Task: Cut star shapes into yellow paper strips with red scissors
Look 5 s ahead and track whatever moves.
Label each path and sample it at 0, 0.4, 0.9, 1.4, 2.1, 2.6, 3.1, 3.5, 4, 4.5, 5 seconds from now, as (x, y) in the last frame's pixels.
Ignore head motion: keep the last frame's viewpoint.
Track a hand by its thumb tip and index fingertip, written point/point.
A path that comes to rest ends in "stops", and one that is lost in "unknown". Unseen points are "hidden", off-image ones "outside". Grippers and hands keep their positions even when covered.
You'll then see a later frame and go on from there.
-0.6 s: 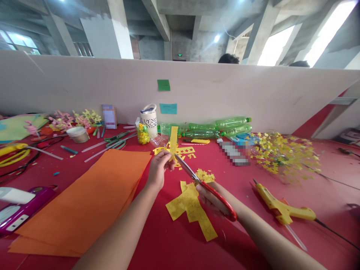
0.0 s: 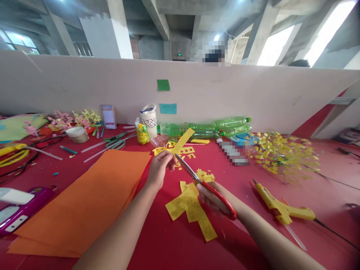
yellow paper strip: (183, 141) (185, 145) (186, 146) (187, 148) (178, 141) (177, 141) (178, 141) (185, 145) (188, 150) (190, 161) (191, 166)
left hand: (173, 154)/(174, 160) (174, 156)/(176, 161) (174, 156)/(175, 162) (173, 156)/(173, 163) (174, 157)/(176, 165) (177, 159)/(178, 167) (176, 158)/(177, 166) (173, 156)/(173, 160) stops

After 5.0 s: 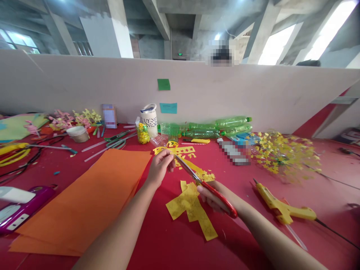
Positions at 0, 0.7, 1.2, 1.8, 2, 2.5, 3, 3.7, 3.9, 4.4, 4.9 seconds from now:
red-handled scissors: (205, 185) (205, 185) (205, 185) (204, 185) (204, 185) (205, 185) (203, 185) (209, 173) (206, 177) (210, 174) (204, 185)
yellow paper strip: (191, 166) (190, 170) (190, 170) (195, 153) (194, 151) (195, 151) (191, 152) (197, 159) stops
small yellow paper star: hidden hidden hidden hidden hidden hidden hidden (197, 179) (197, 182) (199, 178) (176, 155)
left hand: (174, 155)/(174, 160) (173, 155)/(173, 162) (172, 155)/(172, 162) (175, 156)/(175, 162) (176, 156)/(176, 163) (176, 156)/(176, 162) (175, 158)/(175, 163) (198, 184)/(195, 189) (199, 188)/(195, 192) (199, 179)/(197, 187) (176, 157)/(176, 162)
right hand: (196, 189)/(206, 201) (196, 190)/(208, 201) (195, 190)/(209, 200) (196, 189)/(205, 201) (196, 187)/(205, 201) (195, 186)/(207, 201) (193, 184)/(204, 201) (199, 182)/(204, 186) (200, 187)/(204, 188) (200, 181)/(206, 185) (194, 191)/(210, 194)

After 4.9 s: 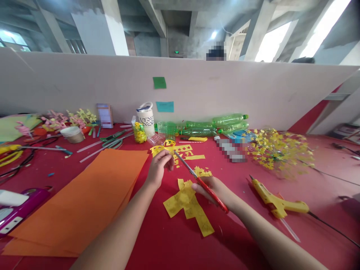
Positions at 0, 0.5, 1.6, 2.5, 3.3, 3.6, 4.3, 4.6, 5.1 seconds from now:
red-handled scissors: (200, 182) (200, 182) (200, 181) (201, 183) (213, 166) stops
small yellow paper star: (172, 154) (171, 153) (171, 154) (173, 155) (183, 162) hidden hidden hidden hidden
left hand: (172, 156)/(172, 160) (171, 154)/(172, 160) (171, 155)/(171, 161) (174, 157)/(173, 164) (184, 165)/(183, 173) (197, 182)/(195, 186) (187, 160)/(187, 162) (187, 161)/(188, 164) (191, 159)/(191, 162)
right hand: (191, 189)/(206, 191) (190, 185)/(201, 196) (192, 186)/(204, 196) (191, 183)/(202, 198) (204, 165)/(210, 176) (206, 162)/(212, 173) stops

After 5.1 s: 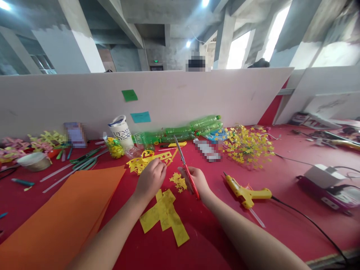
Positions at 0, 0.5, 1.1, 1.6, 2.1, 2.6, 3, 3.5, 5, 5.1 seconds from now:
red-handled scissors: (187, 170) (185, 176) (186, 173) (177, 187) (176, 189) (176, 189) stops
yellow paper strip: (172, 158) (179, 167) (164, 164) (141, 156) (147, 155) (146, 154) (145, 155) (143, 154) stops
left hand: (166, 167)/(167, 170) (174, 182)/(178, 180) (157, 171)/(155, 173) (143, 166)/(141, 165) (147, 166)/(146, 166) (145, 165)/(142, 166) (145, 165)/(142, 166) (146, 166)/(147, 171) (144, 167)/(144, 172) (145, 167)/(144, 172)
right hand: (179, 168)/(184, 179) (175, 177)/(179, 183) (176, 176)/(183, 184) (168, 193)/(185, 194) (166, 195)/(183, 196) (164, 195)/(177, 202) (164, 194)/(176, 203) (165, 192)/(178, 201) (161, 191)/(177, 204) (162, 191)/(177, 204)

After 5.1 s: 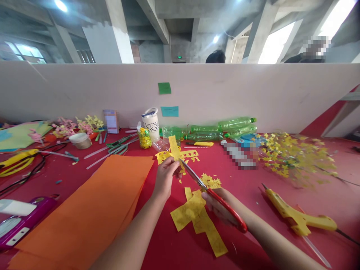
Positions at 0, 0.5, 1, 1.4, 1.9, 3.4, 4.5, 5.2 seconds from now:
yellow paper strip: (174, 149) (176, 150) (176, 150) (172, 154) (170, 156) (173, 154) (178, 152) (184, 149)

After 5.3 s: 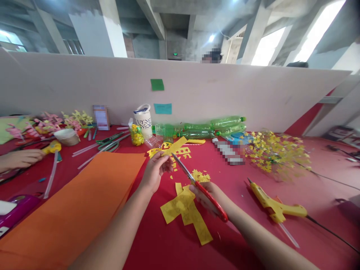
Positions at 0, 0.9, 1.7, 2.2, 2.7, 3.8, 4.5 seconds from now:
left hand: (169, 157)/(168, 158) (169, 158)/(168, 158) (169, 158)/(167, 159) (168, 156)/(167, 159) (168, 157)/(168, 161) stops

